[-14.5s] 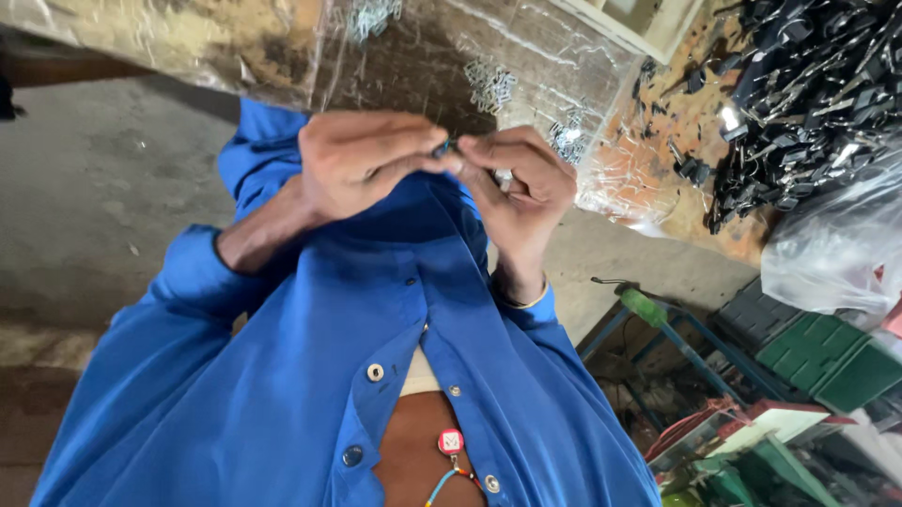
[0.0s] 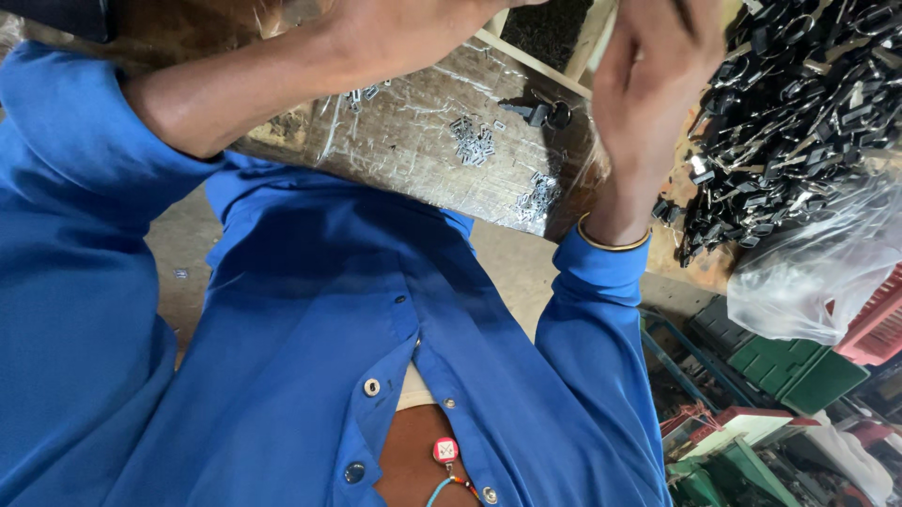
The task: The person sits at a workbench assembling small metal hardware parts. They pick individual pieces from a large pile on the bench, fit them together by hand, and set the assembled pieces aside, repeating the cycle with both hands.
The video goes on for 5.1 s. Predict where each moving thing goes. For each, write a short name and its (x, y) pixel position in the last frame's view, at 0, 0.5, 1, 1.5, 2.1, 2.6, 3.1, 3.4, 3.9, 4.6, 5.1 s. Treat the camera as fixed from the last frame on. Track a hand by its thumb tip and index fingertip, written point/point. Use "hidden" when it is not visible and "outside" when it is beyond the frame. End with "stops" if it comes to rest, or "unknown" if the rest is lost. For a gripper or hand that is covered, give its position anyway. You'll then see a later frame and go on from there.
metal lock cylinder with blue end: hidden hidden (455, 32) (358, 143) (387, 162) (402, 164) (398, 157) (368, 148) (404, 165) (431, 179) (424, 182)
right hand: outside/(626, 1) (553, 114)/(561, 103) (434, 119)/(449, 87) (416, 156)/(435, 109) (431, 184)/(438, 178) (423, 172)/(430, 165) (420, 175)/(421, 159) (389, 174)/(411, 121) (442, 194)/(446, 191) (437, 195)/(448, 186) (474, 209)/(491, 193)

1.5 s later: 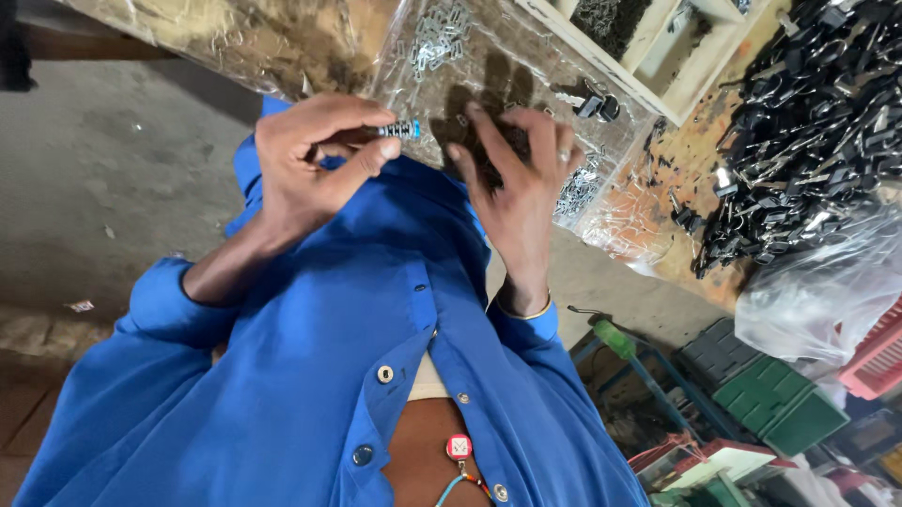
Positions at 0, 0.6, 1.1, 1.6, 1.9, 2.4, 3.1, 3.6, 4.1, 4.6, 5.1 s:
metal lock cylinder with blue end: (400, 130) (423, 153) (437, 156) (433, 150) (405, 137) (437, 159) (462, 175) (454, 177) (456, 167) (460, 169) (442, 162)
left hand: (391, 144)/(386, 115) (413, 167)/(409, 143) (426, 172)/(426, 150) (417, 166)/(418, 151) (393, 153)/(387, 132) (424, 174)/(421, 154) (447, 192)/(448, 176) (441, 192)/(439, 171) (444, 183)/(442, 160) (438, 183)/(444, 167) (430, 177)/(428, 154)
right hand: (452, 150)/(477, 105) (461, 180)/(470, 174) (456, 167)/(465, 159) (451, 170)/(456, 153) (422, 166)/(452, 115) (470, 191)/(476, 187) (465, 192)/(478, 183) (497, 211)/(516, 196) (472, 189)/(475, 175) (463, 185)/(479, 172) (465, 191)/(503, 157)

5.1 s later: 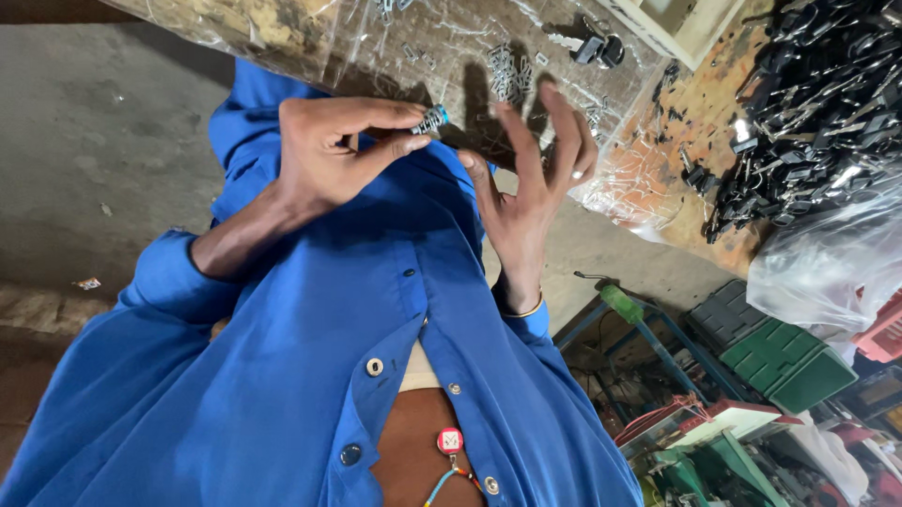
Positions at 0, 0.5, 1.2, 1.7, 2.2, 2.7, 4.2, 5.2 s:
metal lock cylinder with blue end: (430, 121) (430, 115) (409, 96) (444, 124) (447, 121) (452, 125) (451, 122) (453, 141)
bunch of black-headed keys: (591, 49) (591, 49) (591, 49) (591, 49) (591, 49) (591, 49) (591, 49) (594, 200)
left hand: (418, 138)/(414, 112) (419, 136)/(411, 112) (394, 117)/(391, 93) (430, 141)/(426, 115) (431, 138)/(432, 113) (434, 146)/(431, 130) (425, 143)/(432, 125) (445, 138)/(457, 123)
right hand: (458, 153)/(499, 112) (448, 157)/(453, 145) (421, 128)/(443, 91) (475, 136)/(488, 128) (457, 145)/(465, 133) (472, 151)/(480, 137) (449, 147)/(473, 121) (588, 190)/(607, 169)

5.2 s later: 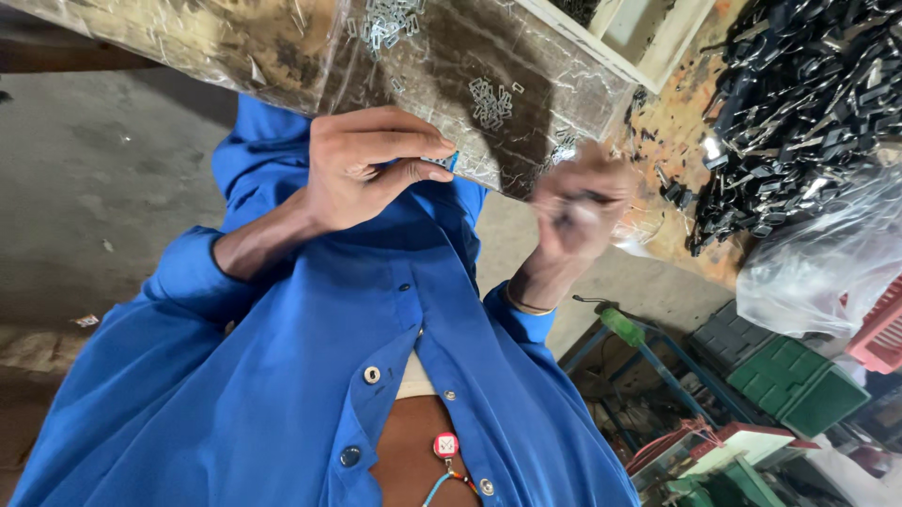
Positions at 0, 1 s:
metal lock cylinder with blue end: (443, 162) (736, 163)
bunch of black-headed keys: (575, 211) (783, 190)
left hand: (435, 160)/(446, 146) (434, 210)/(439, 183)
right hand: (571, 203)/(587, 183) (772, 151)/(792, 147)

